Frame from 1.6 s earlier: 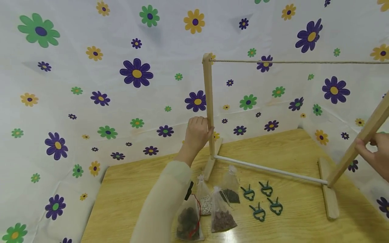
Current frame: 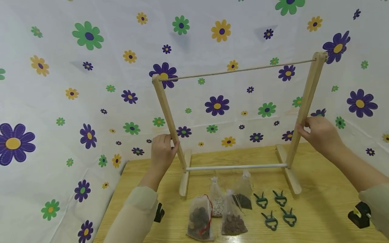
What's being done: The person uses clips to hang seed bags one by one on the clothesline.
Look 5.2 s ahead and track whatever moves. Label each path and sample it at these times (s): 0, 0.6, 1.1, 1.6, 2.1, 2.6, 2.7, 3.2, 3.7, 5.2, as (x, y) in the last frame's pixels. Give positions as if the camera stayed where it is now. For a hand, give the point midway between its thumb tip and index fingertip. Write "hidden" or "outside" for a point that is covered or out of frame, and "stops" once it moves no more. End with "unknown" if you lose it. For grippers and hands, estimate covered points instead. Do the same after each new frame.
mesh bag of brown seeds: (233, 218) (233, 218) (233, 218) (233, 218) (233, 218) (233, 218) (233, 218) (233, 218) (234, 218) (238, 203)
dark green clip: (280, 199) (280, 199) (280, 199) (280, 199) (280, 199) (280, 199) (280, 199) (280, 199) (281, 198) (269, 161)
left hand: (171, 138) (167, 144) (170, 144) (171, 154) (184, 168) (202, 186) (207, 189) (220, 194) (224, 200) (233, 190)
right hand: (288, 124) (277, 124) (277, 126) (276, 133) (275, 149) (269, 170) (269, 174) (266, 186) (264, 188) (255, 162)

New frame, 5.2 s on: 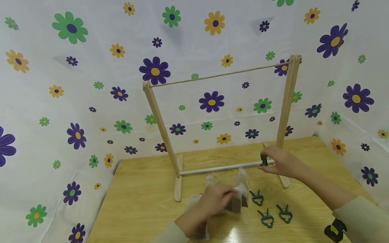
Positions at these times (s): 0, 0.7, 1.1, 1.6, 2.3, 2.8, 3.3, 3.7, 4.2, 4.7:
mesh bag of brown seeds: (234, 202) (239, 167) (249, 151) (254, 129) (262, 107) (265, 102) (263, 104) (256, 108) (257, 105) (257, 105)
dark green clip: (264, 159) (267, 130) (272, 114) (270, 94) (265, 63) (261, 73) (263, 75) (259, 78) stops
left hand: (228, 189) (233, 155) (241, 138) (244, 114) (250, 92) (253, 88) (251, 86) (245, 91) (238, 110) (225, 131)
right hand: (250, 160) (254, 131) (258, 117) (258, 92) (257, 56) (253, 65) (254, 69) (251, 77) (256, 85) (252, 119)

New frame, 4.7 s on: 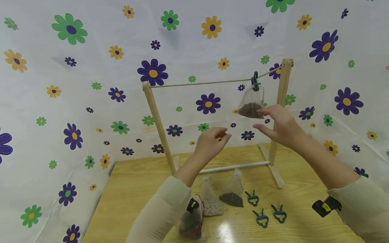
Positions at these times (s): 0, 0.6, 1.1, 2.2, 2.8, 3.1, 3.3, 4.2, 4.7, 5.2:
seed bag with red drawstring: (192, 221) (192, 221) (192, 221) (192, 219) (190, 220) (191, 219) (191, 219) (192, 206) (192, 178) (204, 157)
dark green clip: (279, 214) (279, 214) (279, 214) (279, 216) (278, 217) (280, 216) (278, 209) (271, 174) (261, 155) (257, 135)
left hand: (221, 132) (209, 162) (201, 182) (183, 196) (183, 200) (184, 199) (183, 199) (186, 188) (188, 164) (200, 140)
right hand: (247, 120) (245, 155) (250, 177) (263, 203) (264, 206) (265, 204) (268, 202) (256, 172) (246, 153) (242, 133)

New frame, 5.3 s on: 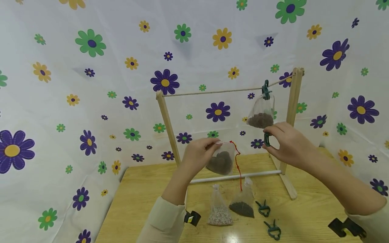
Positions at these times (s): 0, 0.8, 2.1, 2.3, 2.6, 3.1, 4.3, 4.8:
seed bag with red drawstring: (221, 159) (233, 133) (237, 112) (237, 116) (237, 118) stops
dark green clip: (267, 138) (249, 103) (240, 88) (238, 91) (240, 94) (240, 98) stops
left hand: (213, 143) (225, 114) (225, 94) (226, 95) (226, 100) (221, 122) (206, 184) (209, 192)
right hand: (251, 137) (238, 105) (231, 89) (229, 91) (231, 94) (238, 110) (253, 184) (255, 204)

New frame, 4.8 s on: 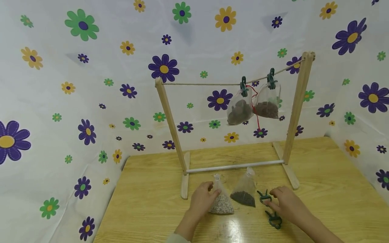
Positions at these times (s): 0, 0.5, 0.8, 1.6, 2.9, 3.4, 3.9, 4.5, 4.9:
mesh bag of pale seeds: (222, 200) (222, 200) (222, 200) (220, 204) (208, 189) (204, 167) (207, 146) (210, 128) (213, 120)
dark green clip: (274, 220) (274, 223) (275, 222) (264, 202) (252, 182) (244, 161) (231, 121) (222, 84) (215, 81)
left hand: (210, 182) (213, 186) (212, 187) (209, 193) (198, 179) (196, 155) (198, 131) (201, 115) (204, 109)
right hand: (256, 195) (259, 211) (258, 211) (250, 197) (240, 176) (233, 156) (222, 118) (218, 88) (213, 77)

